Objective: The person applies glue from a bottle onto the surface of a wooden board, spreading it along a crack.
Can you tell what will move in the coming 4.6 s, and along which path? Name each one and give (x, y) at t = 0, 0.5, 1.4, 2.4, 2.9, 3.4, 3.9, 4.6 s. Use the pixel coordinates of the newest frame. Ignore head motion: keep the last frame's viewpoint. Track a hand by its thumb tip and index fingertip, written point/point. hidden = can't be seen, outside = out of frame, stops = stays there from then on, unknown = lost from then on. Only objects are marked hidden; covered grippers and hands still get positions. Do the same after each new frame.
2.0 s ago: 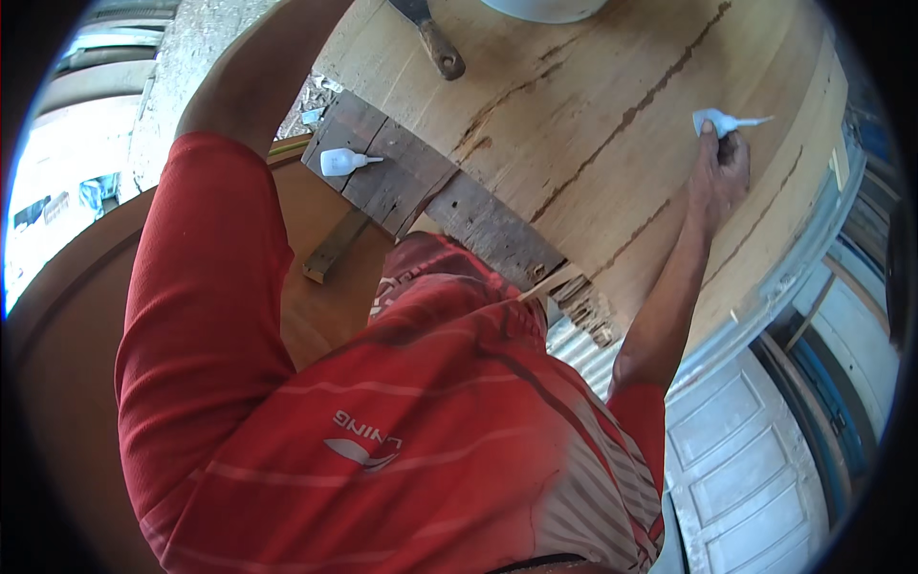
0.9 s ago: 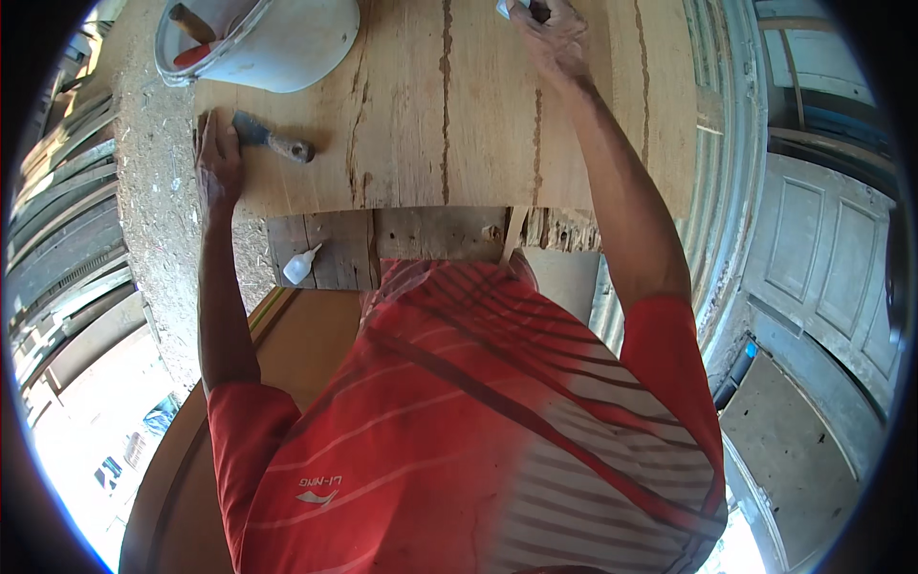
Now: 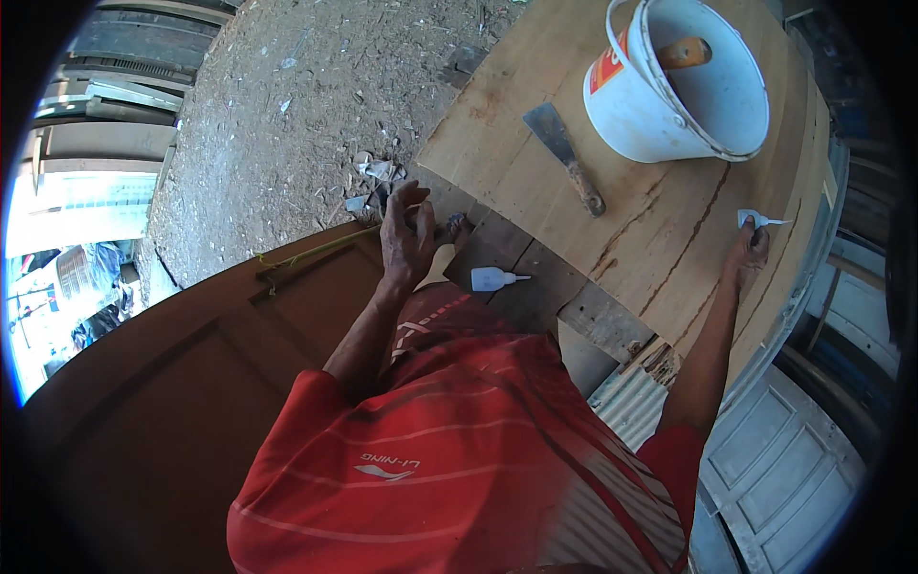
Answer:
small white glue bottle with long nozzle: (752, 220) (759, 223) (756, 251) (528, 165) (528, 159) (528, 153) (529, 157) (546, 163)
left hand: (423, 206)/(413, 183) (400, 240)/(396, 228) (384, 270)/(388, 273) (473, 130)/(471, 122) (472, 136)/(470, 122) (470, 137)/(469, 126) stops
right hand: (751, 215)/(749, 221) (759, 223)/(757, 230) (756, 247)/(754, 248) (526, 165)/(527, 172) (526, 154)/(531, 162) (526, 148)/(532, 154) (528, 152)/(535, 156) (551, 161)/(545, 168)

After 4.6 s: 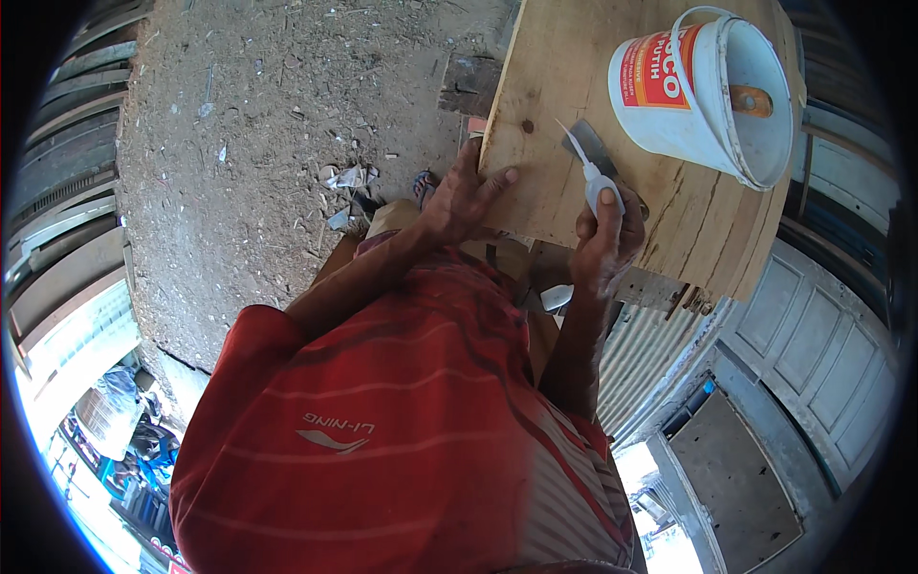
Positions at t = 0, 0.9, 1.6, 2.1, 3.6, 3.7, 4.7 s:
small white glue bottle with long nozzle: (600, 188) (585, 252) (584, 136) (541, 10) outside stops
left hand: (517, 173)/(496, 148) (451, 144)/(445, 156) (401, 80)/(405, 68) outside outside outside outside
right hand: (608, 190)/(596, 189) (592, 266)/(583, 253) (591, 147)/(578, 137) (553, 10)/(537, 16) outside outside outside

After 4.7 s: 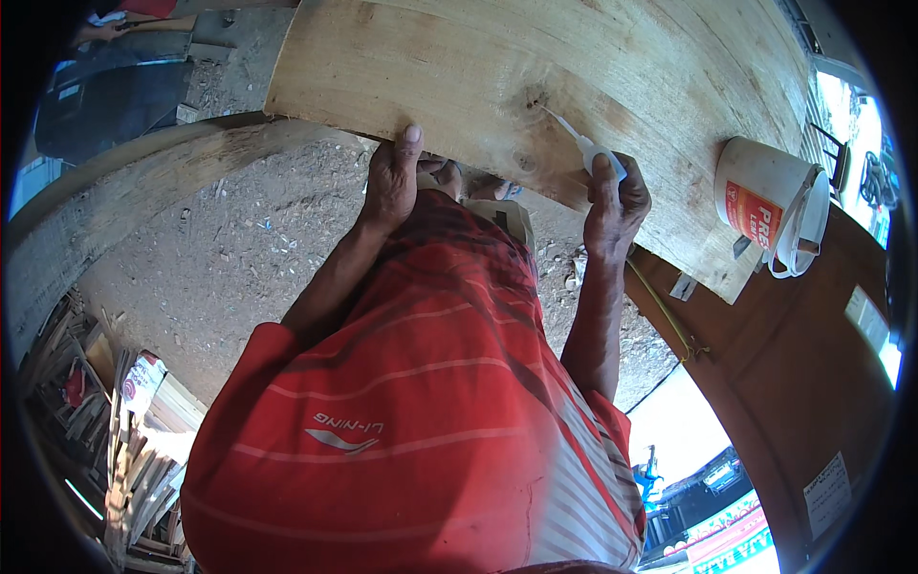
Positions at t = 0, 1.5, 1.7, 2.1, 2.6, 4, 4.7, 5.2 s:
small white glue bottle with long nozzle: (597, 156) (589, 145) (591, 149) (593, 150) (601, 152) (649, 128) (638, 73) (630, 63)
left hand: (412, 126)/(431, 134) (413, 128)/(433, 138) (411, 127)/(434, 138) (412, 127)/(432, 136) (408, 128)/(428, 131) (438, 99)/(437, 97) (431, 54)/(434, 41) (443, 53)/(444, 41)
right hand: (602, 156)/(594, 158) (593, 142)/(586, 145) (595, 147)/(588, 150) (597, 149)/(590, 153) (609, 151)/(598, 154) (661, 128)/(645, 127) (650, 71)/(634, 75) (637, 60)/(625, 66)

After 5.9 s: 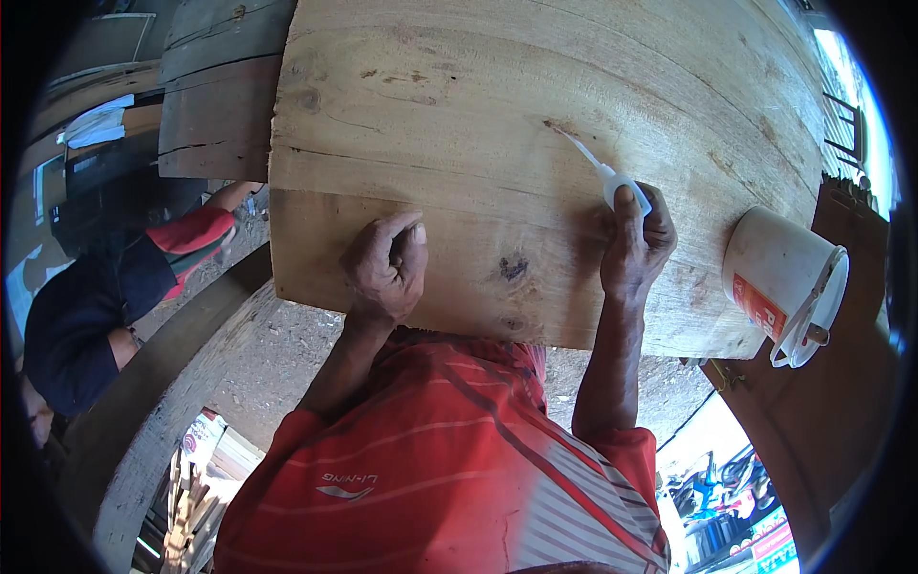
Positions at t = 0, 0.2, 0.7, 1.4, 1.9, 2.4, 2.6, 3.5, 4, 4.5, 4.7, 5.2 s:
small white glue bottle with long nozzle: (621, 189) (622, 190) (621, 190) (624, 192) (628, 196) (631, 197) (630, 196) (627, 192) (636, 194) (647, 193) stops
left hand: (413, 230)/(413, 214) (412, 230)/(413, 215) (411, 229)/(412, 214) (410, 228)/(411, 214) (411, 228)/(411, 215) (412, 227)/(411, 214) (415, 226)/(412, 215) (414, 228)/(412, 214) (422, 226)/(418, 216) (415, 220)/(407, 207) (411, 219)/(400, 201) (404, 87)/(375, 48)
right hand: (627, 187)/(616, 186) (628, 187)/(616, 187) (629, 189)/(617, 187) (633, 191)/(620, 191) (637, 194)/(624, 194) (640, 195)/(626, 194) (641, 194)/(627, 194) (634, 194)/(624, 189) (648, 196)/(635, 191) (661, 192)/(643, 186) stops

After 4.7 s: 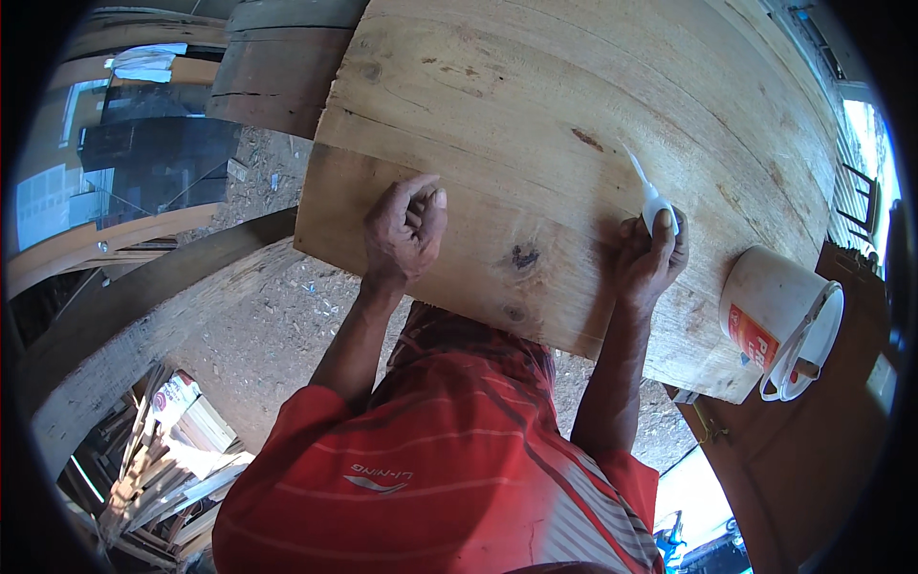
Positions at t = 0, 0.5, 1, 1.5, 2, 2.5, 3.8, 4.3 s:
small white glue bottle with long nozzle: (657, 211) (658, 212) (666, 231) (658, 216) (546, 94) stops
left hand: (440, 197)/(433, 179) (457, 80)/(439, 42) (440, 78)/(435, 46) (436, 76)/(436, 50) stops
right hand: (670, 211)/(655, 203) (669, 214)/(657, 207) (677, 230)/(666, 224) (674, 214)/(660, 212) (549, 87)/(547, 96) stops

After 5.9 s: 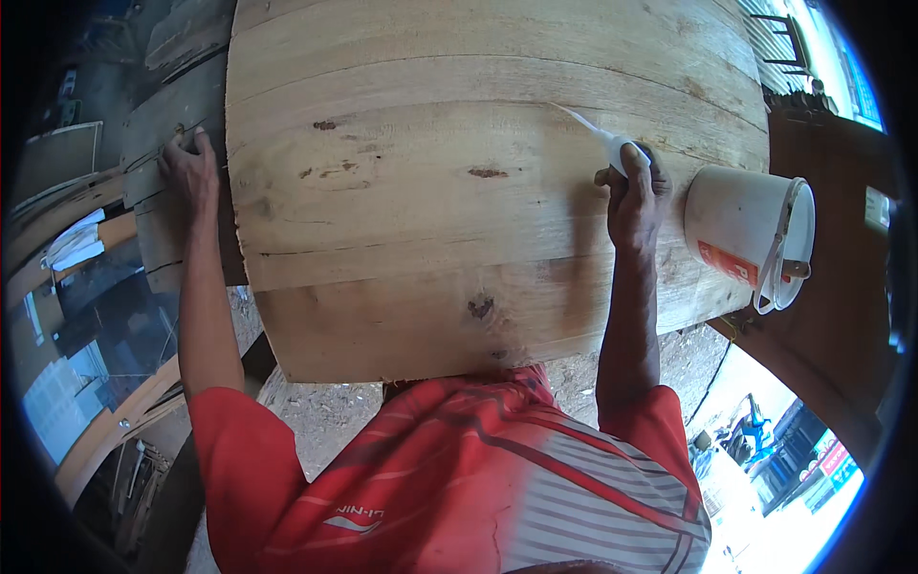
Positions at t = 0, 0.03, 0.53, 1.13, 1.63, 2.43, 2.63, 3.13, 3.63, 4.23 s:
small white glue bottle with long nozzle: (620, 149) (613, 147) (536, 117) (534, 116) (546, 119) (541, 119) (541, 119) (545, 121) (546, 121) (554, 125)
right hand: (633, 145)/(616, 143) (624, 142)/(607, 141) (538, 108)/(528, 116) (537, 108)/(528, 116) (548, 110)/(537, 116) (541, 110)/(532, 116) (542, 111)/(532, 119) (547, 114)/(537, 122) (546, 115)/(539, 122) (555, 117)/(545, 124)

